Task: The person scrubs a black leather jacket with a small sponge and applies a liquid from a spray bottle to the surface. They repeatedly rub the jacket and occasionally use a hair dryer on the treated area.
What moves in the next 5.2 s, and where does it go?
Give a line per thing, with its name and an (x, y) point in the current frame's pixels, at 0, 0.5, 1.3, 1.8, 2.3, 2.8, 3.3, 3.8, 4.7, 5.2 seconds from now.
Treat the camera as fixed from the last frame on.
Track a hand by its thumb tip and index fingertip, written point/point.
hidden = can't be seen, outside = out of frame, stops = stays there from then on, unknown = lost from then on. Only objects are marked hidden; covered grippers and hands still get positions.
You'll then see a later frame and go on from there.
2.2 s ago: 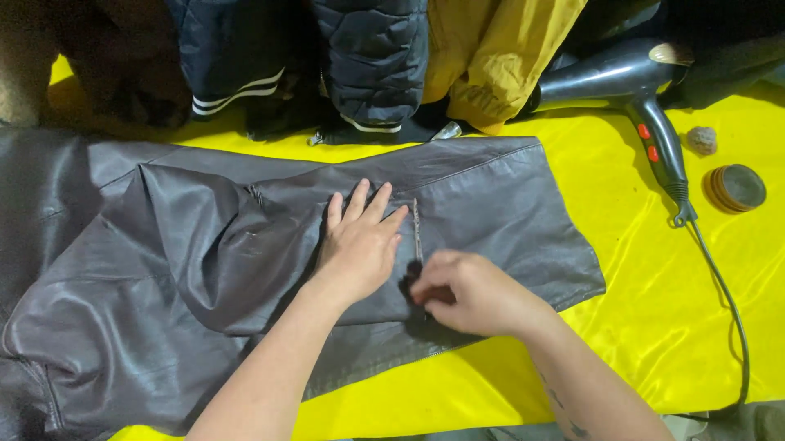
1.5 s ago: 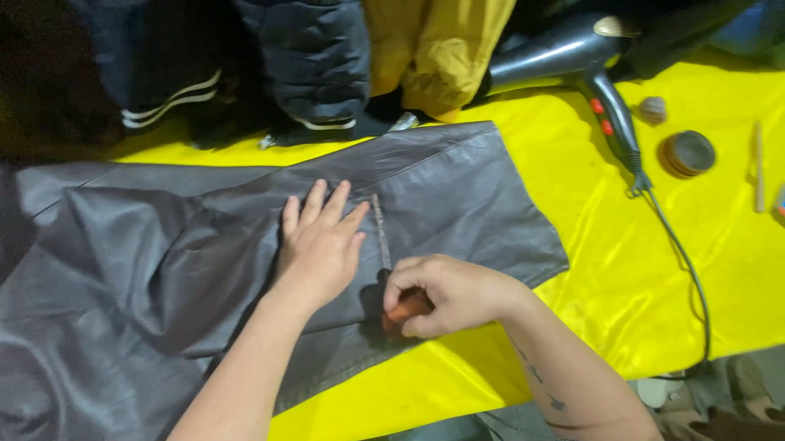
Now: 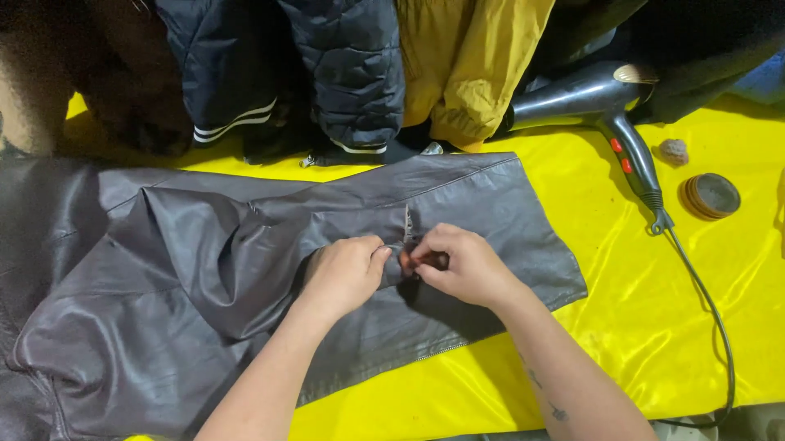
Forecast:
small reddish-brown sponge: (420, 261) (414, 254) (450, 217) (433, 251) (436, 255) (416, 264) (417, 263) (443, 237) (430, 300) (402, 279)
dark leather jacket: (245, 288) (241, 282) (239, 275) (235, 277) (231, 277) (226, 280) (226, 277) (232, 273) stops
left hand: (383, 248)/(382, 250) (384, 246)/(379, 254) (337, 216)/(354, 219) (388, 269)/(394, 233) (380, 252)/(384, 250) (328, 224)/(329, 213) (367, 227)/(364, 229) (399, 280)/(384, 232) (402, 301)/(384, 231) (399, 305)/(384, 231)
right hand: (419, 268)/(413, 261) (402, 263)/(401, 243) (432, 234)/(438, 200) (402, 266)/(415, 235) (411, 255)/(420, 244) (384, 295)/(401, 292) (413, 293)/(424, 265) (451, 251)/(453, 238) (412, 296)/(408, 296) (401, 282)/(396, 288)

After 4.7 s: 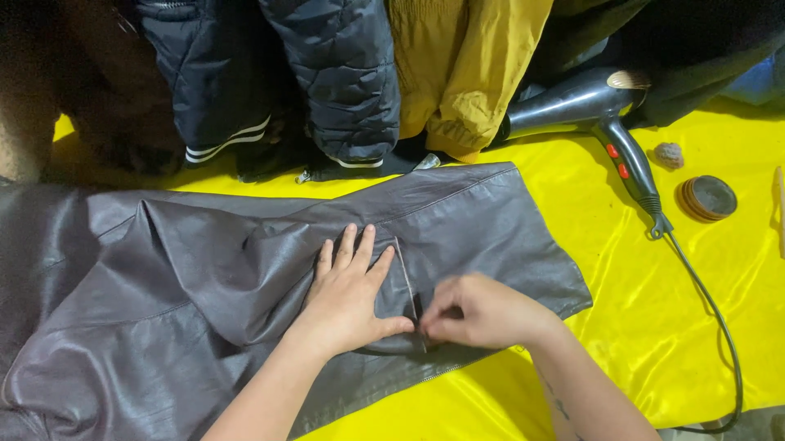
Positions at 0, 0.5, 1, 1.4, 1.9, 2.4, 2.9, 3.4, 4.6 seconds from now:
small reddish-brown sponge: (439, 325) (409, 303) (403, 280) (420, 271) (432, 318) (410, 308) (404, 261) (422, 320) (407, 275)
right hand: (421, 322)/(417, 321) (408, 306)/(403, 312) (402, 288)/(395, 280) (418, 281)/(413, 269) (426, 322)/(417, 328) (419, 315)/(407, 320) (413, 276)/(400, 250) (434, 316)/(413, 324) (413, 279)/(400, 273)

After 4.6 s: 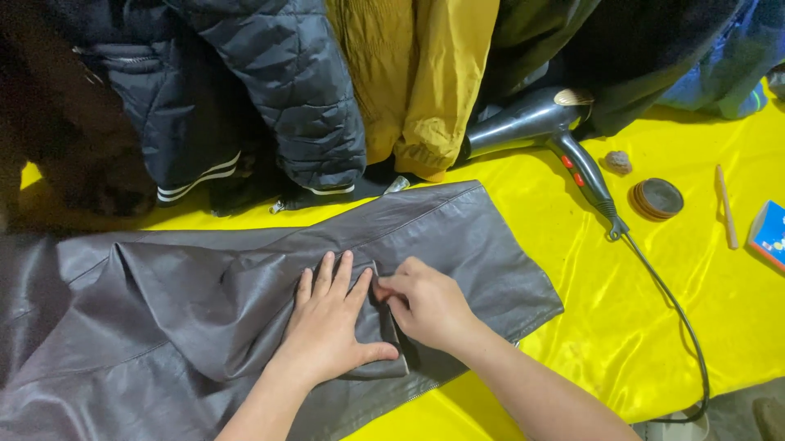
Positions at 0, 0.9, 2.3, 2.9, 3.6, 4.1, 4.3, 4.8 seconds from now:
small reddish-brown sponge: (385, 293) (396, 326) (395, 325) (393, 319) (379, 294) (380, 284) (382, 311) (381, 296)
left hand: (398, 351)/(368, 269) (398, 355)/(369, 270) (382, 352)/(360, 270) (381, 351)/(355, 272) (386, 347)/(357, 271) (384, 351)/(361, 267) (389, 353)/(365, 270) (394, 351)/(367, 269)
right hand: (392, 296)/(379, 292) (394, 335)/(386, 335) (391, 335)/(387, 321) (391, 320)/(381, 313) (379, 299)/(370, 292) (382, 291)/(374, 281) (389, 315)/(374, 313) (384, 302)/(374, 300)

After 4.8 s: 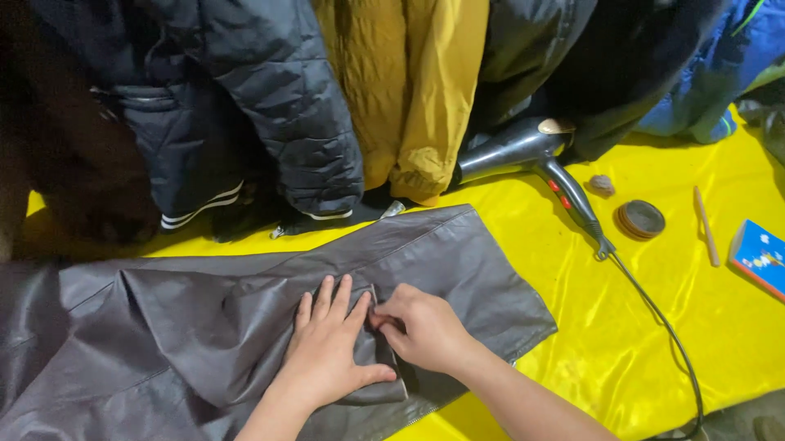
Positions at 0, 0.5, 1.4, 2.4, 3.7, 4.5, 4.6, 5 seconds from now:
small reddish-brown sponge: (381, 320) (381, 305) (392, 356) (391, 333) (620, 213) (429, 241) (397, 266) (388, 286)
right hand: (385, 325)/(375, 323) (387, 311)/(378, 300) (385, 362)/(380, 361) (399, 335)/(385, 330) (633, 211)/(635, 225) (449, 238)/(438, 237) (413, 262)/(401, 255) (394, 287)/(386, 272)

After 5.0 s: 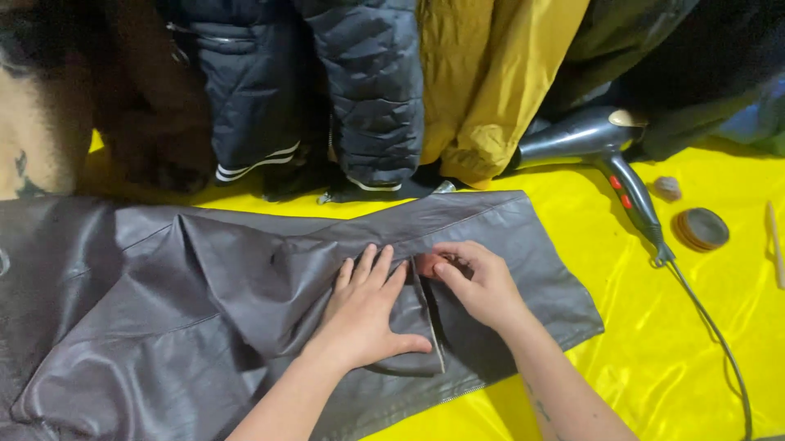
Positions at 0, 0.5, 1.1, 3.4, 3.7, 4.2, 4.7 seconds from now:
small reddish-brown sponge: (432, 265) (441, 332) (439, 283) hidden (435, 284) (425, 284) (427, 283)
right hand: (438, 266)/(431, 251) (437, 331)/(426, 333) (443, 290)/(438, 283) unknown

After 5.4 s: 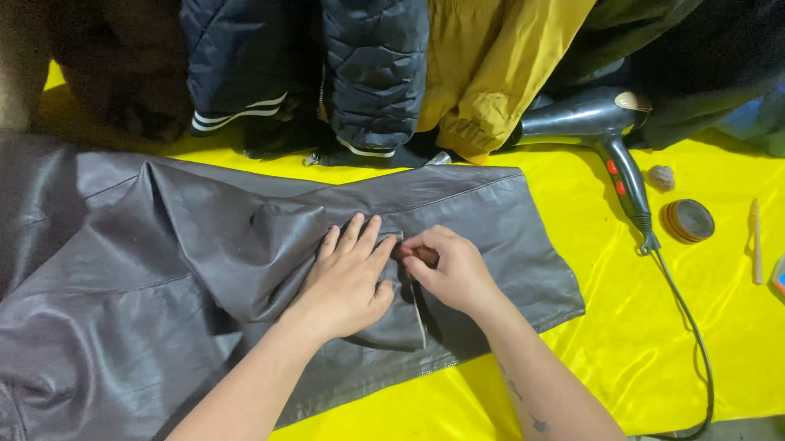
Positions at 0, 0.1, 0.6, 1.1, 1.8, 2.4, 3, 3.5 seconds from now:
small reddish-brown sponge: (417, 254) (419, 271) (416, 261) (431, 293) (441, 285) (433, 307) (427, 303) (426, 316)
right hand: (408, 261)/(404, 250) (412, 276)/(404, 270) (406, 269)/(401, 253) (424, 303)/(416, 301) (432, 292)/(419, 291) (422, 314)/(408, 314) (420, 309)/(406, 305) (422, 325)/(412, 321)

